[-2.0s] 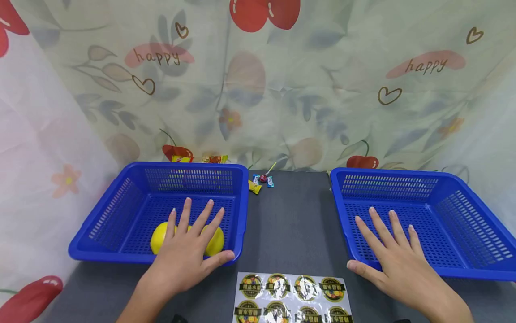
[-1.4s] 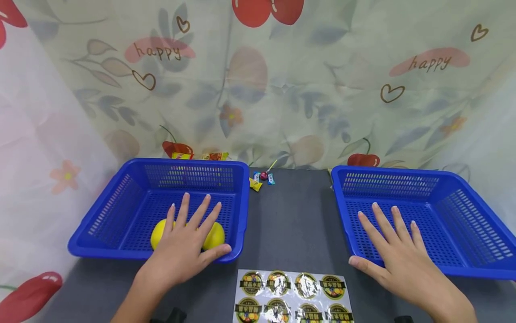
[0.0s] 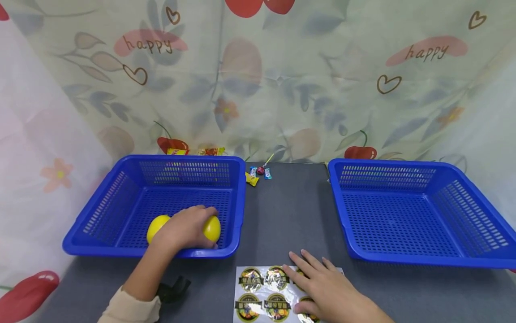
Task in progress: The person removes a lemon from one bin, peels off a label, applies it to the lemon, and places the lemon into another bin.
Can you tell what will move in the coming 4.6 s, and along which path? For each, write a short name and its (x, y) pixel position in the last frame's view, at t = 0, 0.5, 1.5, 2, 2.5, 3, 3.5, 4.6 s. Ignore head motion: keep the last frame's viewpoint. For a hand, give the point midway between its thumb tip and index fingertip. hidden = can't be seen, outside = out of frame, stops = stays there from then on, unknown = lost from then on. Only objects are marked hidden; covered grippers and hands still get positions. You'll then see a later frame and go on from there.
yellow lemon: (210, 229) (226, 205) (281, 232) (279, 232) (273, 233) (281, 231) (280, 232) (276, 233)
white sheet of round labels: (289, 295) (298, 296) (302, 296) (303, 298) stops
round black and gold label: (251, 279) (251, 279) (251, 279) (251, 279) (251, 279) (251, 279) (251, 279) (273, 289)
left hand: (219, 227) (238, 202) (285, 226) (284, 226) (280, 226) (288, 225) (287, 226) (265, 275)
right hand: (286, 282) (295, 287) (300, 289) stops

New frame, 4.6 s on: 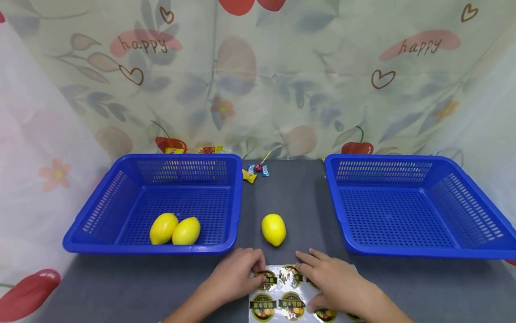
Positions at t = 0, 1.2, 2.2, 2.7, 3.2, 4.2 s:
round black and gold label: (266, 280) (280, 230) (278, 227) stops
left hand: (263, 271) (275, 221) (273, 218) (270, 221) stops
right hand: (298, 284) (273, 229) (274, 230) (274, 230) (275, 230) (280, 216)

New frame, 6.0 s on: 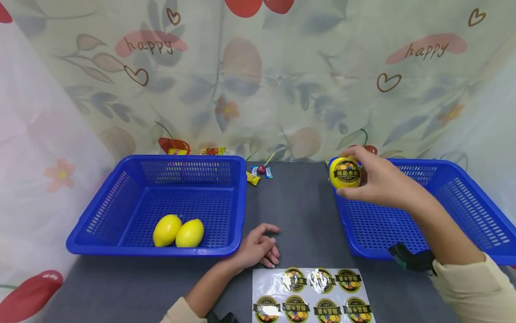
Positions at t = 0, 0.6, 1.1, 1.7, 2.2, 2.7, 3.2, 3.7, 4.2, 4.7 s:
yellow lemon: (344, 173) (349, 192) (350, 196) stops
yellow lemon: (189, 233) (189, 233) (189, 233) (189, 233) (195, 232) (203, 234) (204, 232) (218, 218) (258, 213) (292, 232)
round black and gold label: (347, 172) (347, 186) (349, 190) stops
left hand: (278, 234) (278, 234) (279, 234) (275, 256) (205, 224) (217, 234) (215, 231) (230, 212) (269, 208) (298, 225)
right hand: (332, 181) (339, 191) (350, 184) (312, 285) (319, 283) stops

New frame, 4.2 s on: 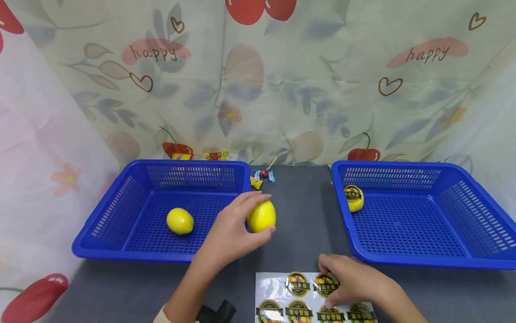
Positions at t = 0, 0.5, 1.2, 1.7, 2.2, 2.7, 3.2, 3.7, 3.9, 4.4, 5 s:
yellow lemon: (261, 216) (295, 236) stops
round black and gold label: (298, 284) (298, 284) (298, 284) (298, 284) (297, 284) (299, 286) (300, 286) (299, 254) (294, 242) (293, 231) (292, 234)
left hand: (272, 212) (301, 229) (299, 230) (300, 262) (297, 278) (294, 274) (294, 273) (293, 244) (289, 230) (288, 215) (287, 217)
right hand: (322, 287) (322, 286) (321, 286) (321, 286) (322, 286) (322, 286) (322, 286) (321, 283) (316, 272) (290, 234) (285, 233)

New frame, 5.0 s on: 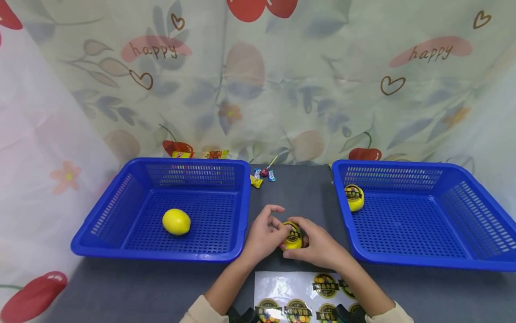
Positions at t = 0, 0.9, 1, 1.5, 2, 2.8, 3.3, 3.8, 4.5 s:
yellow lemon: (291, 237) (291, 236) (292, 236) (293, 235) (293, 238) (288, 233) (290, 240) (357, 187) (372, 196)
round black and gold label: (291, 233) (291, 233) (292, 233) (293, 232) (293, 231) (288, 227) (288, 239) (359, 184) (372, 191)
left hand: (286, 216) (286, 220) (286, 221) (284, 221) (287, 223) (280, 221) (280, 223) (292, 239) (290, 239)
right hand: (284, 233) (286, 233) (286, 233) (288, 233) (288, 224) (292, 220) (286, 236) (350, 188) (366, 195)

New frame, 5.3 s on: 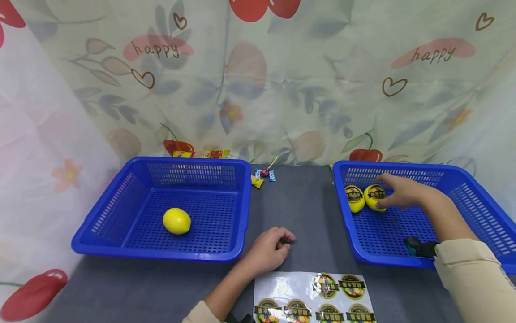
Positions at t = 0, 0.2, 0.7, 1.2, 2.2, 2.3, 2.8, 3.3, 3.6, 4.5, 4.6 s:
yellow lemon: (177, 221) (177, 221) (177, 221) (177, 221) (184, 229) (184, 229) (190, 218) (220, 220) (257, 230) (308, 250) (309, 250)
left hand: (290, 241) (292, 243) (294, 249) (232, 219) (193, 228) (193, 226) (202, 216) (231, 221) (272, 230) (307, 251) (309, 250)
right hand: (370, 193) (372, 192) (331, 263) (317, 293) (317, 286) unknown

